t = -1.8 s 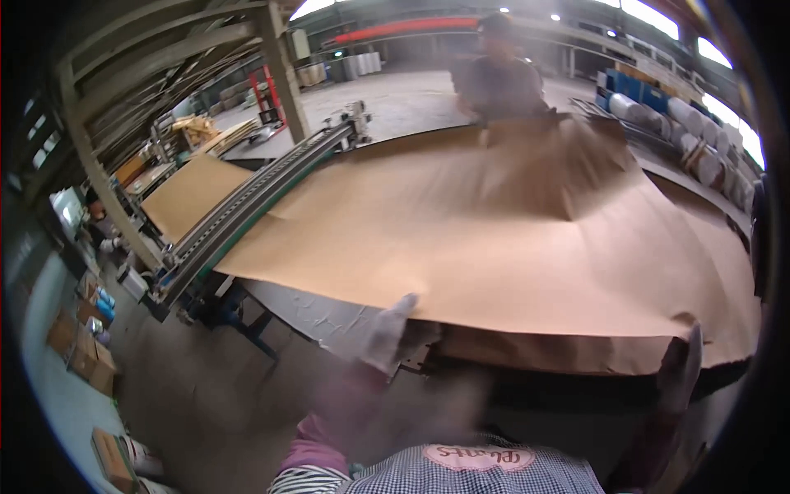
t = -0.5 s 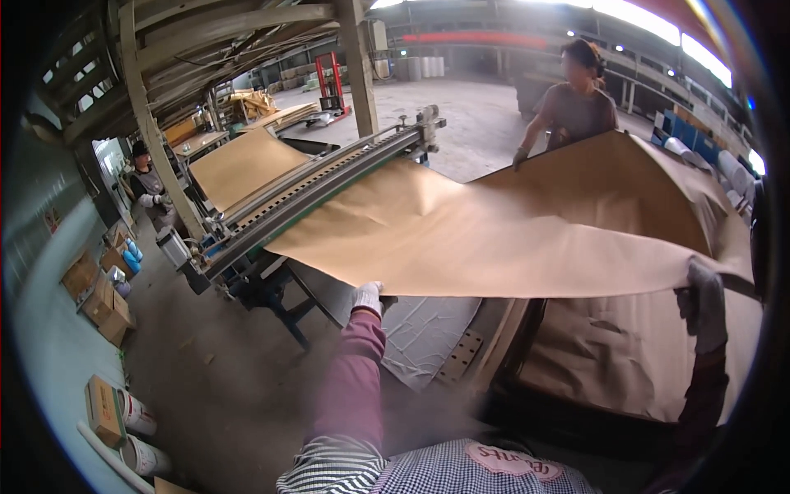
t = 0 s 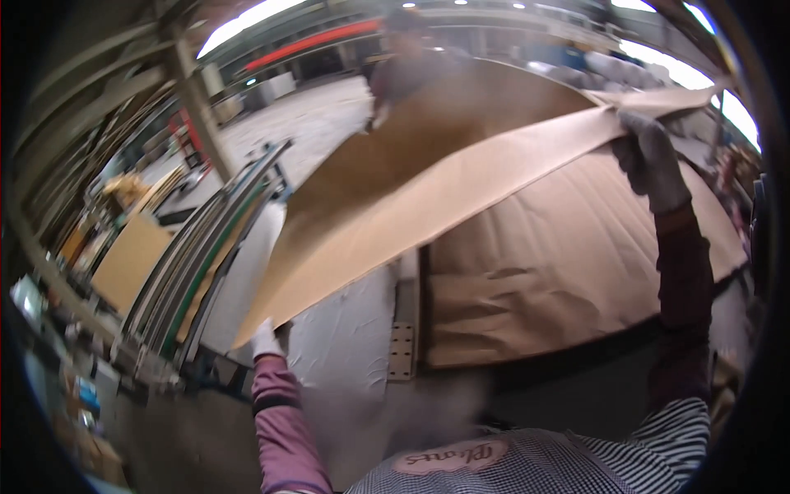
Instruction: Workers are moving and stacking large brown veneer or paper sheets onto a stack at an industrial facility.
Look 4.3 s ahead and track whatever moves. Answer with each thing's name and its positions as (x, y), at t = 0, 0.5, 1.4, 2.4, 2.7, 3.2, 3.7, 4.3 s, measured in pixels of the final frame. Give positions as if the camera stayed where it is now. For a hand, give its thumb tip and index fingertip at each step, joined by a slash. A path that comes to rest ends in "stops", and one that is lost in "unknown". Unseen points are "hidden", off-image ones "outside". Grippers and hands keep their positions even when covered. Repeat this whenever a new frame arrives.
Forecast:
large brown paper sheet: (457, 173) (560, 193) (475, 257) (558, 238) stops
large brown paper sheet: (204, 284) (204, 284) (204, 284) (261, 270) (237, 228) (284, 204) (376, 241) (398, 229)
left hand: (267, 316)/(269, 311) (525, 253)/(523, 250) (294, 394)/(289, 412) (225, 335)/(227, 332) (172, 303)/(181, 292) (199, 310)/(208, 302) (287, 332)/(300, 330) (287, 284)/(309, 282)
right hand: (631, 114)/(631, 135) (746, 257)/(747, 226) (433, 332)/(431, 303) (349, 345)/(350, 349) (334, 354)/(331, 306) (463, 370)/(461, 337) (439, 359)/(424, 350) (473, 318)/(479, 284)

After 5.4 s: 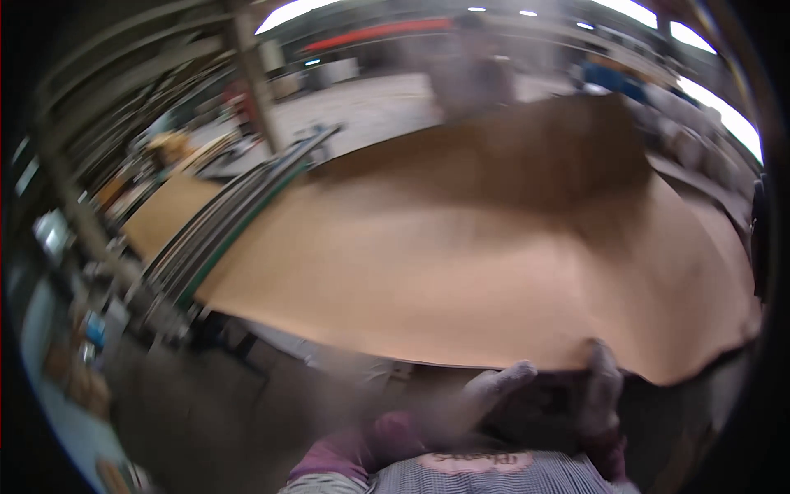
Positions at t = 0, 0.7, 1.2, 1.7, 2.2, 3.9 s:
large brown paper sheet: (469, 247) (406, 247) (459, 218) (540, 218) (648, 259) (687, 252)
large brown paper sheet: hidden hidden hidden (279, 255) (279, 255) (261, 221)
left hand: (529, 369)/(541, 375) (443, 330)/(459, 332) (303, 303)/(307, 301) (336, 308)/(340, 303) (595, 346)/(594, 327) (241, 292)/(262, 294)
right hand: (587, 358)/(579, 354) (548, 334)/(531, 332) (562, 285)/(543, 309) (729, 257)/(722, 249) (587, 325)/(596, 265) (307, 331)/(310, 318)

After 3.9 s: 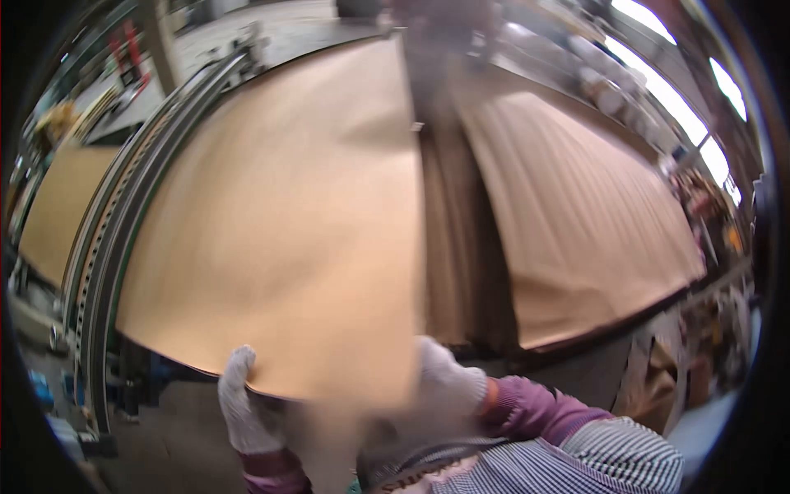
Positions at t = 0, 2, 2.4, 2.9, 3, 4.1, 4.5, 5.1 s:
large brown paper sheet: (296, 216) (469, 207) (522, 201) (532, 202) (536, 200) (469, 182) (609, 179) (661, 182)
left hand: (217, 356)/(242, 332) (460, 343)/(462, 316) (486, 326)/(498, 322) (432, 328)/(449, 313) (393, 325)/(411, 308) (271, 320)/(264, 324) (322, 317)/(331, 304) (661, 301)/(669, 273)
right hand: (381, 376)/(364, 349) (637, 280)/(634, 267) (688, 256)/(679, 241) (616, 300)/(606, 306) (626, 294)/(612, 309) (718, 193)/(708, 195) (733, 219)/(729, 229) (688, 267)/(705, 227)

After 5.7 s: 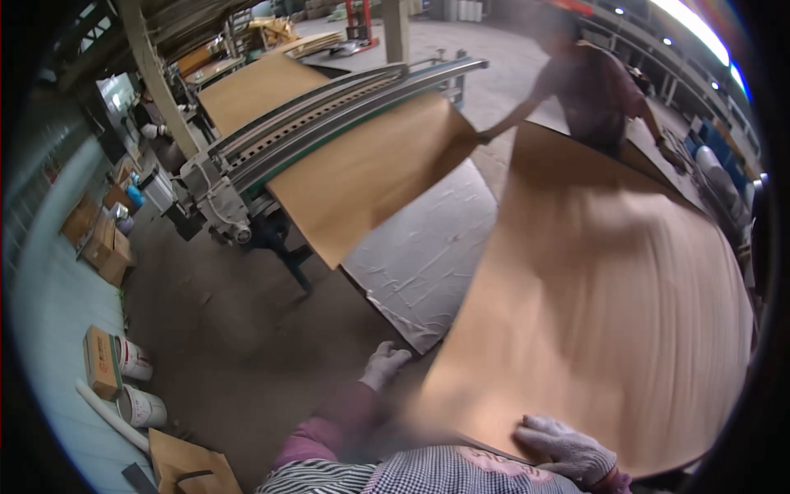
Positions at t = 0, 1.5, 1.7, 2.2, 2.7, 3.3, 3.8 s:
large brown paper sheet: (592, 303) (671, 357) (688, 367) hidden hidden hidden hidden
large brown paper sheet: (370, 173) (517, 131) (565, 161) (589, 226) (538, 222) (617, 255) (660, 248)
left hand: (408, 352)/(392, 344) (366, 147)/(396, 143) (417, 171)/(446, 172) (564, 335)/(569, 332) (469, 307)/(485, 312) (538, 357)/(543, 378) (389, 237)/(398, 233)
right hand: (529, 475)/(523, 434) (560, 479)/(576, 454) (571, 413)/(585, 392) (567, 429)/(577, 379) (655, 415)/(640, 431) (594, 386)/(596, 378) (715, 359)/(708, 354)

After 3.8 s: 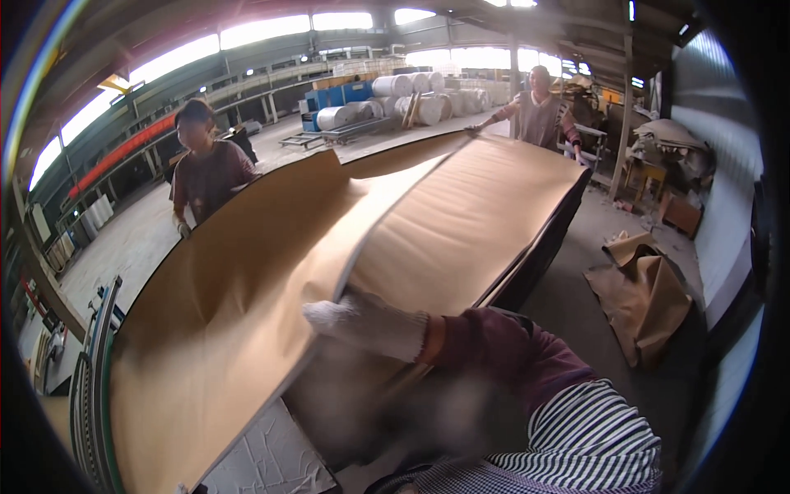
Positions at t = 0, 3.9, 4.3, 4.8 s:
large brown paper sheet: (253, 290) (335, 293) stops
large brown paper sheet: hidden (184, 470) (182, 462) (161, 422)
left hand: (178, 485)/(180, 476) outside outside outside
right hand: (313, 310)/(308, 315) outside (292, 489)/(297, 472) (186, 426)/(179, 395)

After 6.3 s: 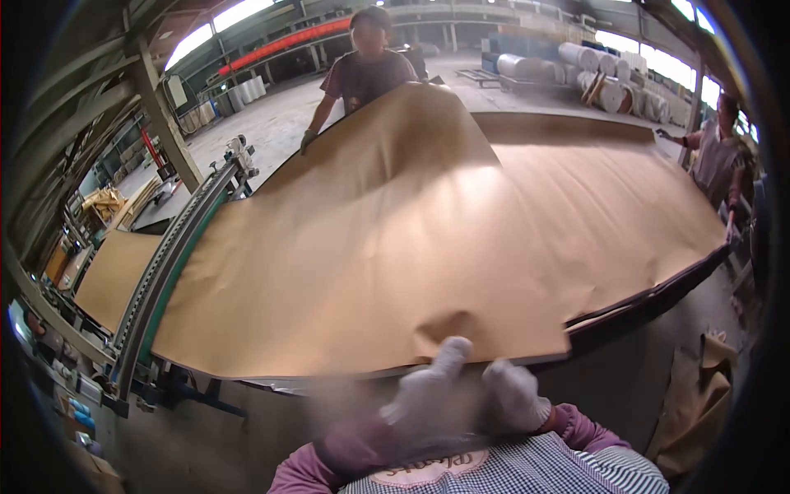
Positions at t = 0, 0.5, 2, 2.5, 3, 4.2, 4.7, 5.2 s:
large brown paper sheet: (370, 247) (412, 238) (395, 216) (438, 200) (500, 203) (473, 241) stops
large brown paper sheet: hidden hidden hidden (168, 300) (168, 300) (223, 317) (245, 313) (260, 268)
left hand: (459, 344)/(474, 355) (342, 342)/(354, 343) (241, 332)/(246, 334) (249, 335)/(250, 331) (413, 318)/(413, 310) (240, 383)/(229, 399) (239, 371)/(239, 377) (246, 345)/(254, 342)
right hand: (477, 378)/(473, 361) (617, 273)/(607, 289) (448, 288)/(438, 302) (536, 229)/(534, 259) (611, 285)/(643, 217) (370, 353)/(379, 327) (381, 351)/(387, 326) (393, 371)/(386, 335)

